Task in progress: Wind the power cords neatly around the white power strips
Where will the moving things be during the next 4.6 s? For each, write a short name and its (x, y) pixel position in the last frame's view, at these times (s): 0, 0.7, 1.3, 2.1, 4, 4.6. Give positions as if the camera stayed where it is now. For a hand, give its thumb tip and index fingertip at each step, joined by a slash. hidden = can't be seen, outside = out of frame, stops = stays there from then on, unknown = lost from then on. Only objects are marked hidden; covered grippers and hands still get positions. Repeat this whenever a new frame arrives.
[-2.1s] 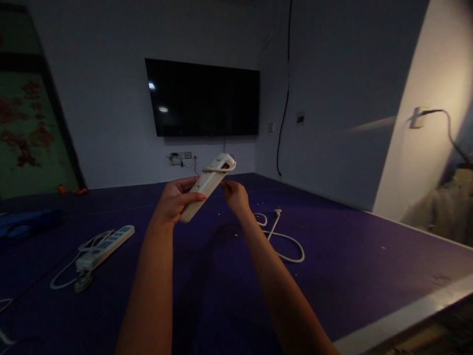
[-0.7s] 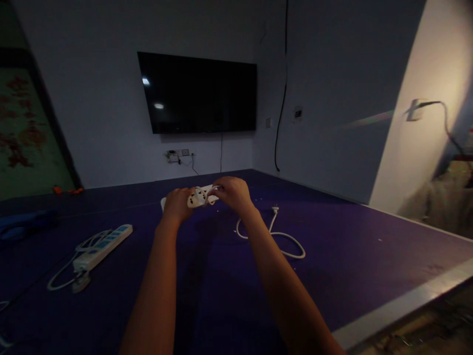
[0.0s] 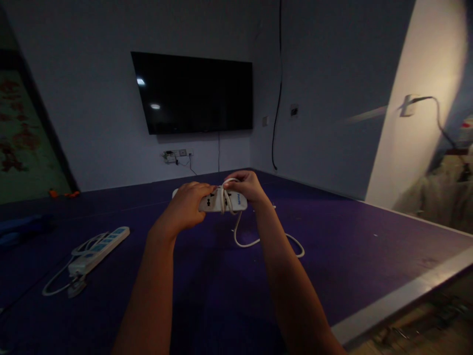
white Philips power strip with cord: (211, 200) (211, 204) (213, 202) (214, 200) (209, 183) (186, 172)
left hand: (202, 209)/(219, 195) (199, 212)/(217, 199) (225, 223)/(218, 196) (230, 223)/(223, 180) (222, 197)/(205, 170) (194, 178)/(178, 167)
right hand: (222, 186)/(225, 185) (214, 191)/(221, 190) (219, 186)/(225, 186) (222, 184)/(226, 184) (204, 175)/(206, 180) (193, 185)/(197, 184)

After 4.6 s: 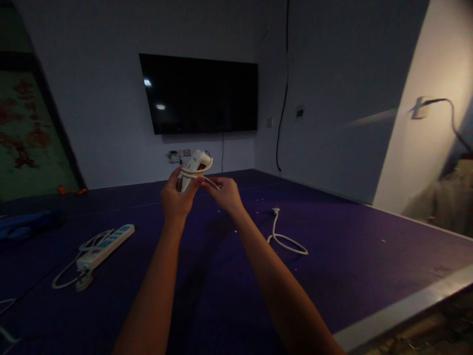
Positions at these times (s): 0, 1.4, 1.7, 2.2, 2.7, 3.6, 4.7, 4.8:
white Philips power strip with cord: (192, 173) (199, 172) (198, 173) (180, 177) (196, 173) (207, 181) (195, 186) (193, 185)
left hand: (200, 179)/(184, 167) (210, 186)/(182, 158) (208, 185)/(183, 160) (195, 176)/(183, 167) (201, 184)/(182, 163) (212, 186)/(193, 166) (191, 172)/(197, 184) (190, 172)/(195, 184)
right hand: (198, 185)/(202, 185) (206, 176)/(215, 190) (206, 175)/(214, 193) (203, 186)/(202, 195) (193, 185)/(207, 193) (207, 173)/(215, 186) (219, 165)/(217, 191) (220, 163)/(215, 188)

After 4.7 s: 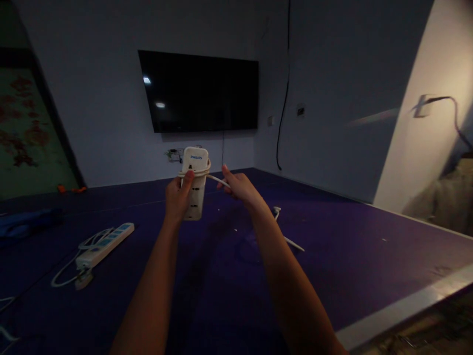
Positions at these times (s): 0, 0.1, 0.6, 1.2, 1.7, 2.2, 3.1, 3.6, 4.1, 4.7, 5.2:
white Philips power strip with cord: (194, 183) (193, 183) (189, 178) (190, 174) (210, 169) (194, 188) (179, 174) (193, 172) (208, 180) (204, 181) (199, 178)
left hand: (191, 170)/(197, 182) (189, 169)/(195, 182) (187, 170)/(185, 175) (199, 179)/(182, 181) (217, 186)/(206, 170) (192, 171)/(202, 187) (186, 175)/(179, 180) (199, 181)/(182, 172) (200, 176)/(194, 159) (192, 175)/(190, 170) (198, 175)/(185, 165)
right hand: (219, 162)/(217, 189) (220, 160)/(215, 186) (213, 164)/(208, 190) (182, 184)/(195, 193) (203, 171)/(210, 186) (197, 184)/(205, 191) (179, 187)/(187, 196) (193, 177)/(198, 198) (211, 169)/(224, 188) (208, 171)/(220, 190) (203, 174)/(212, 189)

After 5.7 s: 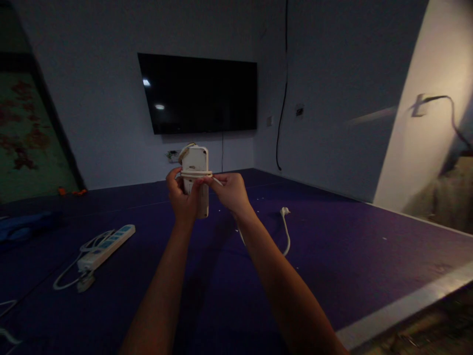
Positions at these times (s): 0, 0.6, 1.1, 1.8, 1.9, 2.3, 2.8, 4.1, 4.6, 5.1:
white Philips power strip with cord: (195, 179) (194, 180) (193, 178) (188, 172) (187, 173) (187, 173) (211, 169) (200, 183) (196, 179) (195, 175)
left hand: (201, 180)/(181, 170) (197, 177)/(179, 173) (191, 178)/(177, 169) (198, 184)/(168, 167) (198, 185)/(169, 169) (197, 182)/(166, 168) (210, 188)/(197, 174) (197, 173)/(201, 186) (192, 167)/(197, 182) (197, 170)/(194, 183)
right hand: (201, 175)/(202, 185) (200, 177)/(202, 187) (203, 172)/(205, 188) (207, 178)/(207, 195) (204, 180)/(202, 195) (198, 182)/(195, 193) (199, 180)/(208, 192) (207, 178)/(210, 186) (206, 175)/(215, 190) (205, 179)/(208, 185)

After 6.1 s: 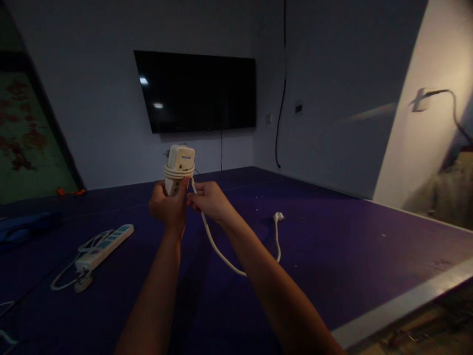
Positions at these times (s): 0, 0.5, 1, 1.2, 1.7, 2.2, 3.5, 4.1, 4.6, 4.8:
white Philips power strip with cord: (179, 174) (186, 170) (208, 163) (216, 161) (205, 170) (181, 163) (208, 168) (193, 174) (193, 174) (200, 173)
left hand: (186, 178)/(171, 184) (186, 183)/(176, 169) (207, 186)/(199, 174) (212, 187)/(207, 170) (212, 197)/(201, 163) (191, 182)/(164, 152) (207, 178)/(187, 159) (200, 177)/(189, 175) (200, 177)/(191, 175) (193, 171)/(198, 171)
right hand: (187, 199)/(188, 202) (182, 187)/(188, 196) (193, 177)/(200, 184) (202, 169)/(206, 183) (194, 179)/(198, 184) (195, 183)/(200, 187) (215, 174)/(220, 184) (204, 180)/(210, 188) (205, 181)/(210, 187) (206, 177)/(215, 187)

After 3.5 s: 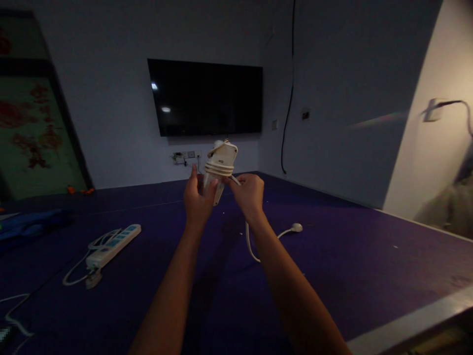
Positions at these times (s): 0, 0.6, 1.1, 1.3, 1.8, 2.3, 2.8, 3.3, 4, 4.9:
white Philips power strip with cord: (219, 172) (204, 177) (204, 177) (211, 177) (202, 182) (196, 184) (201, 183) (210, 179) (206, 170) (209, 178)
left hand: (218, 182)/(199, 163) (211, 180)/(200, 179) (212, 180)/(201, 178) (206, 174)/(209, 174) (201, 172)/(200, 178) (206, 174)/(196, 178) (201, 172)/(198, 176) (217, 187)/(206, 175) (210, 182)/(194, 168) unknown
right hand: (225, 178)/(230, 188) (215, 183)/(220, 191) (215, 185)/(220, 191) (217, 181)/(225, 190) (211, 185)/(218, 191) (211, 189)/(215, 194) (210, 187)/(218, 191) (218, 182)/(225, 188) (206, 182)/(210, 194) (207, 175)/(214, 195)

